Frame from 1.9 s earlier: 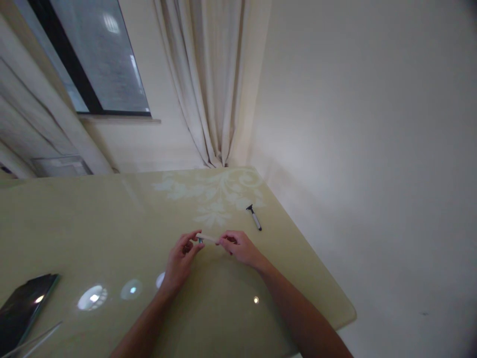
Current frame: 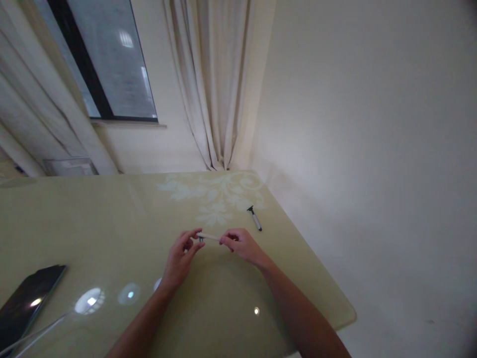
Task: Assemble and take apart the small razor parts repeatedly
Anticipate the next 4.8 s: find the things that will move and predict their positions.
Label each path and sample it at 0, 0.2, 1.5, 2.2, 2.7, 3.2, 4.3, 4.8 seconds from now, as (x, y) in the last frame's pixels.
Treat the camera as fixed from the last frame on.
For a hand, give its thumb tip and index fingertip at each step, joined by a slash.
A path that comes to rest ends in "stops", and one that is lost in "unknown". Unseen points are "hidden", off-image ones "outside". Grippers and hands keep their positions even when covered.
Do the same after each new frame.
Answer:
white toothbrush with dark bristles: (215, 238) (214, 242) (217, 238) (215, 239) (219, 235) (218, 238) (268, 209) (268, 215)
small razor blade cartridge: (201, 240) (201, 236) (203, 240) (200, 236) (203, 238) (203, 240) (236, 223) (241, 217)
left hand: (203, 241)/(201, 230) (203, 241)/(202, 230) (204, 241)/(203, 230) (203, 240)/(202, 229) (205, 242)/(203, 231) (205, 242)/(204, 231) (237, 228)/(237, 220) (243, 221)/(241, 214)
right hand: (220, 238)/(221, 245) (220, 239)/(220, 246) (222, 238)/(222, 247) (222, 236)/(222, 246) (222, 238)/(222, 247) (223, 237)/(222, 246) (268, 211)/(266, 208) (270, 217)/(265, 216)

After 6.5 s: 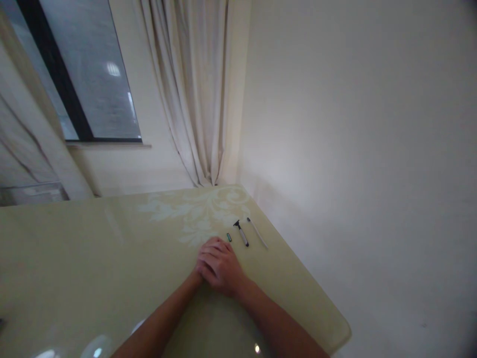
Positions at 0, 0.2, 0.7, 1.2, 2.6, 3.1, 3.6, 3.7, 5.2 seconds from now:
small razor blade cartridge: (229, 237) (229, 237) (229, 237) (229, 237) (198, 257) (187, 270) (186, 270) (187, 268) (158, 248)
left hand: (214, 256)/(222, 263) (201, 286)/(204, 283) (197, 297)/(192, 316) (193, 290)/(168, 314) (194, 283)/(184, 261) (189, 281)/(184, 266) (189, 281)/(185, 264) (189, 281)/(186, 265) (161, 251)/(157, 245)
right hand: (197, 270)/(194, 259) (184, 293)/(180, 279) (188, 295)/(183, 294) (235, 240)/(235, 235) (207, 261)/(206, 263) (196, 276)/(195, 277) (188, 277)/(188, 275) (187, 276)/(188, 278) (238, 239)/(233, 236)

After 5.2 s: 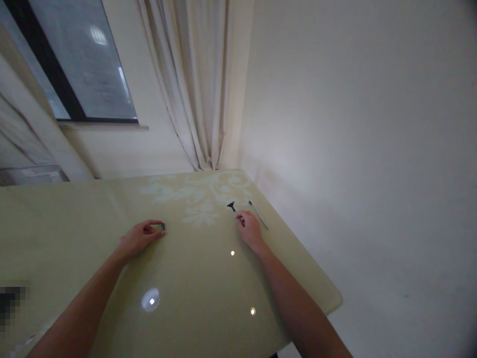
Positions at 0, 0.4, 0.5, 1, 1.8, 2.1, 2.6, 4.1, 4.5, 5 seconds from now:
white toothbrush with dark bristles: (259, 215) (259, 215) (259, 215) (259, 215) (240, 212) (191, 222) (197, 226) stops
silver and black razor handle: (238, 215) (190, 220) (181, 222) (176, 227) (175, 229) (175, 229) (175, 229) (215, 235) (210, 250) (210, 251)
small razor blade cartridge: (230, 204) (183, 211) (177, 212) (173, 215) (173, 215) (173, 215) (173, 215) (215, 216) (197, 242) (197, 249)
left hand: (166, 230)/(161, 225) (164, 232)/(162, 227) (164, 232)/(161, 228) (162, 233)/(160, 228) (160, 235)/(159, 228) (160, 234)/(158, 229) (160, 234)/(157, 226) (212, 257)/(207, 266) (196, 250)/(200, 229) (200, 260)/(203, 239)
right hand: (240, 220)/(236, 218) (193, 228)/(188, 227) (181, 229)/(177, 228) (170, 237)/(169, 231) (241, 217)/(236, 216) (192, 227)/(186, 221) (194, 237)/(196, 227) (213, 231)/(207, 242) (209, 243)/(210, 264) (207, 247)/(214, 267)

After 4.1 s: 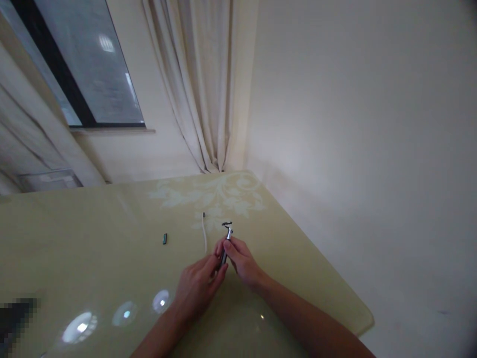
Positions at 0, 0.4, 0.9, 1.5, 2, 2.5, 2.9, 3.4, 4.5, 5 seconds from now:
silver and black razor handle: (227, 244) (223, 262) (223, 263) (225, 260) (262, 219) (267, 217) (255, 224) (240, 236) (231, 259) (228, 280)
small razor blade cartridge: (227, 224) (209, 254) (209, 262) (207, 259) (241, 228) (244, 222) stops
left hand: (224, 268)/(219, 277) (208, 262)/(211, 238) (213, 272)/(215, 249) (209, 270)/(212, 249) (242, 234)/(241, 222) (244, 228)/(240, 215) (171, 240)/(164, 229) (168, 241)/(165, 237) (211, 251)/(220, 260) (219, 266)/(222, 268)
right hand: (225, 240)/(219, 252) (222, 254)/(223, 277) (220, 259)/(227, 280) (224, 250)/(227, 275) (266, 205)/(260, 225) (270, 204)/(264, 224) (257, 210)/(250, 230) (240, 222)/(236, 243) (222, 266)/(219, 260) (217, 275)/(214, 265)

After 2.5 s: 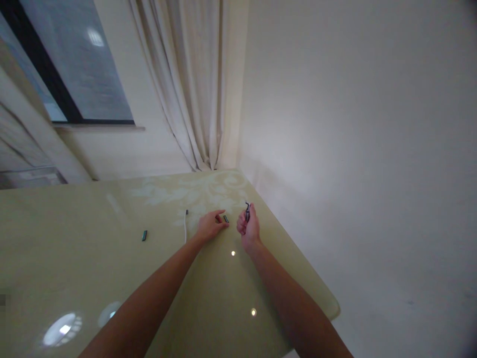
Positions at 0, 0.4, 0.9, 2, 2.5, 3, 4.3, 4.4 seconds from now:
silver and black razor handle: (247, 214) (234, 221) (219, 232) (206, 254) (203, 275) (200, 249) (200, 254) (200, 254)
small razor blade cartridge: (145, 236) (145, 236) (143, 238) hidden hidden (179, 248) stops
left hand: (227, 225)/(224, 213) (151, 237)/(146, 226) (148, 238)/(146, 234) (187, 247)/(198, 256) (192, 261)/(198, 263) (182, 257)/(187, 242) stops
right hand: (251, 202)/(244, 221) (237, 207)/(230, 226) (219, 219)/(215, 239) (196, 261)/(194, 255) (191, 270)/(190, 260) (190, 256)/(197, 251) (189, 259)/(188, 253) (188, 260)/(187, 254)

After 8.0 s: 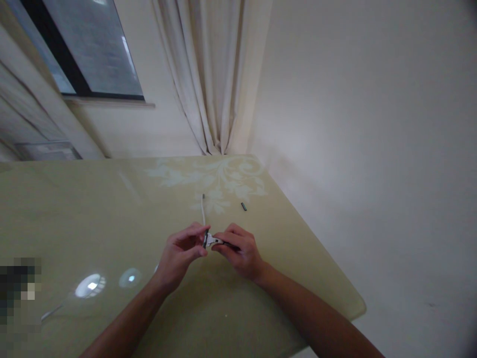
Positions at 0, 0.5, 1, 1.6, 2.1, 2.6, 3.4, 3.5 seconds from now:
white toothbrush with dark bristles: (203, 213) (203, 213) (203, 213) (203, 213) (203, 213) (204, 214) (271, 199) (272, 198)
silver and black razor handle: (224, 243) (224, 243) (224, 240) (224, 235) (262, 199) (259, 201) stops
small razor blade cartridge: (205, 240) (206, 241) (207, 238) (206, 233) (256, 189) (253, 193) (257, 195) (257, 195)
left hand: (210, 250)/(208, 228) (210, 252)/(208, 230) (211, 252)/(210, 227) (209, 241)/(208, 224) (196, 222)/(196, 227) (203, 227)/(198, 234) (237, 214)/(236, 217) (241, 211)/(236, 203)
right hand: (214, 248)/(209, 238) (213, 249)/(209, 240) (215, 246)/(211, 239) (214, 242)/(212, 235) (258, 199)/(257, 195) (257, 202)/(256, 202) (263, 193)/(255, 203) (263, 192)/(256, 201)

